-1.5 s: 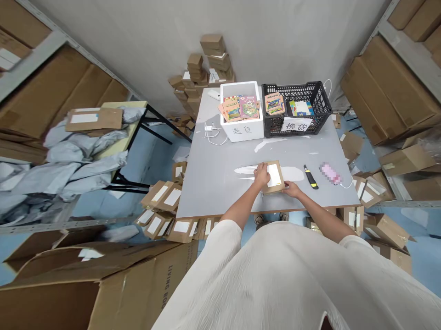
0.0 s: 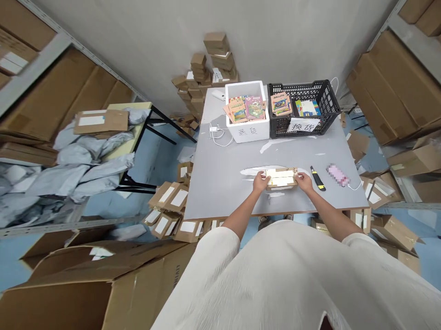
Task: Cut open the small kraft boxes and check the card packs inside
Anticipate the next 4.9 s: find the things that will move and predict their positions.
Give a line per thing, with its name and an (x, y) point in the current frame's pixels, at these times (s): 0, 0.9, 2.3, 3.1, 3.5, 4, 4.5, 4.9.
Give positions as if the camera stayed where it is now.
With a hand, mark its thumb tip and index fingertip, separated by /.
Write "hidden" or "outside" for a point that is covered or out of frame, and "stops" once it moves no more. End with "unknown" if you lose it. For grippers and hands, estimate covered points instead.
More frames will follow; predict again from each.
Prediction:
small kraft box with white labels: (281, 179) (282, 173) (282, 178) (274, 176) (266, 175) (284, 173) (271, 169) (263, 174)
left hand: (269, 176)/(265, 172) (268, 171)/(264, 168) (270, 179)/(265, 175) (260, 177)/(261, 172) (257, 179)/(255, 171) (279, 179)/(282, 170) (283, 177)/(277, 168) (252, 179)/(249, 172)
right hand: (294, 174)/(296, 175) (296, 171)/(298, 168) (295, 176)/(296, 176) (281, 177)/(286, 171) (271, 178)/(274, 166) (291, 175)/(295, 165) (292, 171)/(290, 168) (277, 179)/(278, 175)

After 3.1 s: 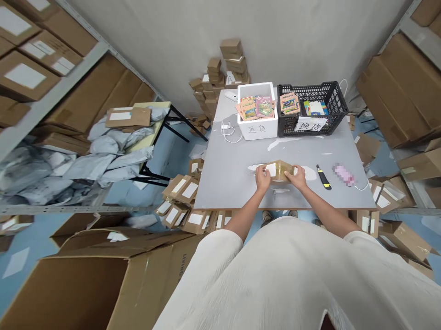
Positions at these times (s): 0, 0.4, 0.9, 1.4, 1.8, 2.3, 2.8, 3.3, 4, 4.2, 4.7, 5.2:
small kraft box with white labels: (280, 171) (271, 169) (290, 168) (277, 164) (269, 169) (282, 173) (282, 172) (282, 173) (282, 173) (281, 171) (277, 173) (277, 173)
black and yellow utility knife: (323, 177) (323, 177) (323, 177) (323, 177) (323, 177) (323, 177) (322, 175) (321, 173) (307, 156) (290, 167) (280, 171) (279, 171)
left hand: (266, 171)/(267, 167) (264, 172)/(261, 164) (285, 174)/(287, 165) (288, 172)/(283, 163) (259, 172)/(255, 166) (270, 179)/(269, 171) (278, 188)/(281, 177) (280, 188)/(280, 177) (278, 188)/(281, 178) (275, 188)/(278, 177) (272, 191)/(275, 177) (271, 191)/(275, 177)
right hand: (287, 173)/(292, 167) (276, 172)/(280, 161) (297, 170)/(300, 161) (297, 167)/(296, 165) (282, 174)/(284, 171) (298, 177)/(298, 174) (322, 181)/(321, 177) (322, 180)/(323, 177) (307, 159)/(306, 158) (291, 169)/(288, 167) (282, 173)/(281, 174) (278, 173)/(279, 173)

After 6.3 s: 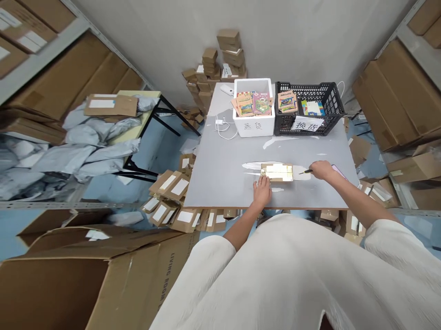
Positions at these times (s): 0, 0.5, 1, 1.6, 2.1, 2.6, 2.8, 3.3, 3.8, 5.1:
black and yellow utility knife: (309, 171) (311, 175) (308, 172) (310, 177) (311, 175) (307, 177) (306, 178) (305, 174) (307, 172) (296, 169)
left hand: (269, 189)/(270, 177) (288, 181)/(286, 173) (286, 184)/(285, 174) (284, 184)/(285, 174) (281, 173)/(284, 166) (280, 173)/(285, 163) (280, 174)/(285, 162) (280, 175)/(284, 163) (280, 175)/(283, 165) (283, 173)/(278, 164)
right hand: (311, 172)/(311, 173) (310, 177)/(309, 179) (307, 174)/(305, 174) (303, 178)/(306, 181) (308, 174)/(308, 178) (305, 180)/(301, 174) (304, 180)/(299, 174) (304, 177)/(299, 171) (306, 175)/(303, 169) (293, 173)/(293, 171)

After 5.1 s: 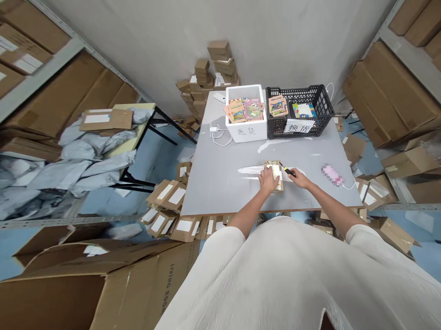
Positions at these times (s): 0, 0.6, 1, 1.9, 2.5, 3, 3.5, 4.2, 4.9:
black and yellow utility knife: (289, 171) (292, 181) (295, 176) (295, 178) (297, 178) (295, 180) (293, 180) (297, 174) (296, 166)
left hand: (277, 176)/(272, 167) (277, 185)/(280, 174) (277, 186)/(278, 178) (275, 185)/(278, 177) (271, 176)/(275, 170) (272, 175)/(276, 168) (273, 176)/(275, 168) (274, 180)/(274, 170) (270, 178)/(263, 170)
right hand: (287, 175)/(288, 173) (285, 175)/(287, 177) (295, 177)/(295, 178) (294, 180)/(297, 182) (295, 180)/(292, 178) (294, 182)/(291, 177) (293, 182)/(291, 177) (297, 177)/(296, 173) (293, 168)/(293, 167)

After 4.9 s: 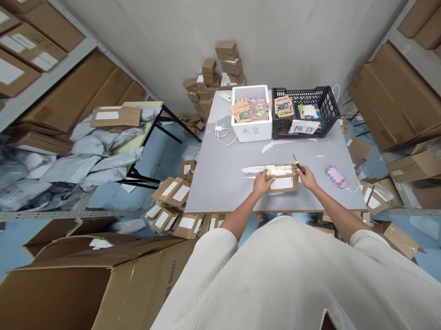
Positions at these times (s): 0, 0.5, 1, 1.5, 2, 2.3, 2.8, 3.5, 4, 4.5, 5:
small kraft box with white labels: (282, 179) (283, 169) (284, 178) (283, 175) (282, 171) (281, 170) (281, 170) (282, 171) stops
black and yellow utility knife: (300, 167) (302, 172) (301, 165) (301, 166) (289, 168) (283, 167) (279, 165) (285, 166) (307, 170) (310, 173) (314, 175)
left hand: (273, 178)/(267, 169) (272, 180)/(267, 169) (272, 175)/(265, 167) (271, 177)/(268, 168) (273, 180)/(276, 173) (271, 183)/(275, 173) (271, 183)/(274, 173) (273, 181)/(275, 171) (274, 178)/(275, 173) (278, 178)/(279, 172) (288, 180)/(290, 172)
right hand: (298, 169)/(298, 168) (299, 174)/(300, 173) (301, 169)/(301, 169) (299, 167)/(299, 167) (290, 169)/(288, 168) (281, 168)/(281, 168) (280, 166)/(282, 168) (284, 168)/(287, 171) (304, 172)/(307, 175) unknown

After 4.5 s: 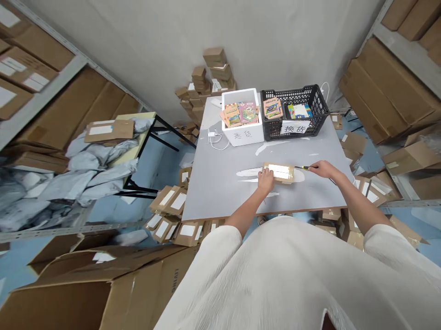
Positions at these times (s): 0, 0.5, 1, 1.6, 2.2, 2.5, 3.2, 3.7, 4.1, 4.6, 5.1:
black and yellow utility knife: (303, 172) (307, 175) (305, 175) (299, 176) (298, 178) (304, 183) (305, 177) (302, 179) (299, 178) (308, 170) (283, 166)
left hand: (272, 180)/(273, 174) (283, 181)/(284, 173) (282, 183)/(284, 174) (277, 185)/(280, 175) (276, 183)/(280, 176) (278, 184)/(281, 176) (281, 178)/(281, 172) (278, 175)/(282, 166) (279, 176)/(282, 165) (279, 176)/(281, 166) (274, 183)/(273, 176)

